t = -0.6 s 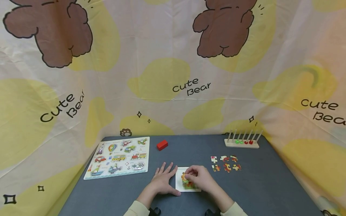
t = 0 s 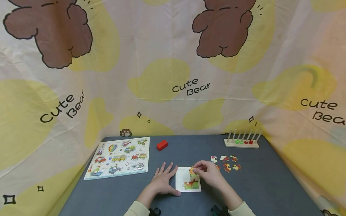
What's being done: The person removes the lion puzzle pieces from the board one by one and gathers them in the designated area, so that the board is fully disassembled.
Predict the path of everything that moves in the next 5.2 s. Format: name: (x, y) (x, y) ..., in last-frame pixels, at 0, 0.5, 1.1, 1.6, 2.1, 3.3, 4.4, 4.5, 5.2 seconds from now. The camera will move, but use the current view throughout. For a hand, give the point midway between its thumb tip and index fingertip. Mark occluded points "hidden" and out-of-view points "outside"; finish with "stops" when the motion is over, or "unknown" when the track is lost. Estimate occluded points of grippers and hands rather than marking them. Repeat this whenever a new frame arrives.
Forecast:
yellow-orange corner puzzle piece: (193, 172) (200, 170) (207, 172) (213, 174) (218, 177) stops
right hand: (191, 170) (198, 168) (205, 169) (212, 171) (217, 176) (214, 168) (195, 174) (192, 175) (185, 183)

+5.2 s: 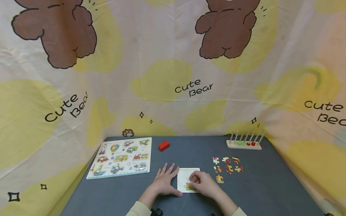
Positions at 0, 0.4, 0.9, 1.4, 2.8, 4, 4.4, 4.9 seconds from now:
green and orange edge puzzle piece: (189, 187) (189, 186) (188, 186) (189, 186) (195, 174) (210, 170) (213, 170) (218, 170)
right hand: (186, 184) (186, 186) (186, 188) (186, 189) (192, 174) (209, 167) (212, 167) (218, 168)

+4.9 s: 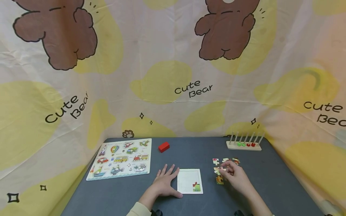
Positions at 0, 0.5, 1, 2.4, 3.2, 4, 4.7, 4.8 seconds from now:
green and orange edge puzzle piece: (218, 171) (226, 172) (230, 177) stops
right hand: (218, 169) (224, 170) (229, 175) (227, 172) (217, 170) (207, 172) (197, 177) (196, 179)

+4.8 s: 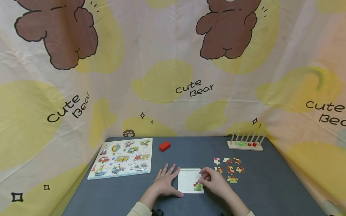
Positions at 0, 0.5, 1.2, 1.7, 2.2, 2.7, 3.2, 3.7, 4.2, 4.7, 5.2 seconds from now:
green and red corner puzzle piece: (197, 187) (197, 187) (197, 186) (196, 186) (199, 183) (206, 178) (218, 176) (226, 175) (233, 175) (240, 174) (243, 179)
right hand: (196, 179) (194, 184) (194, 186) (192, 185) (194, 180) (202, 175) (215, 173) (223, 171) (230, 171) (238, 171) (241, 176)

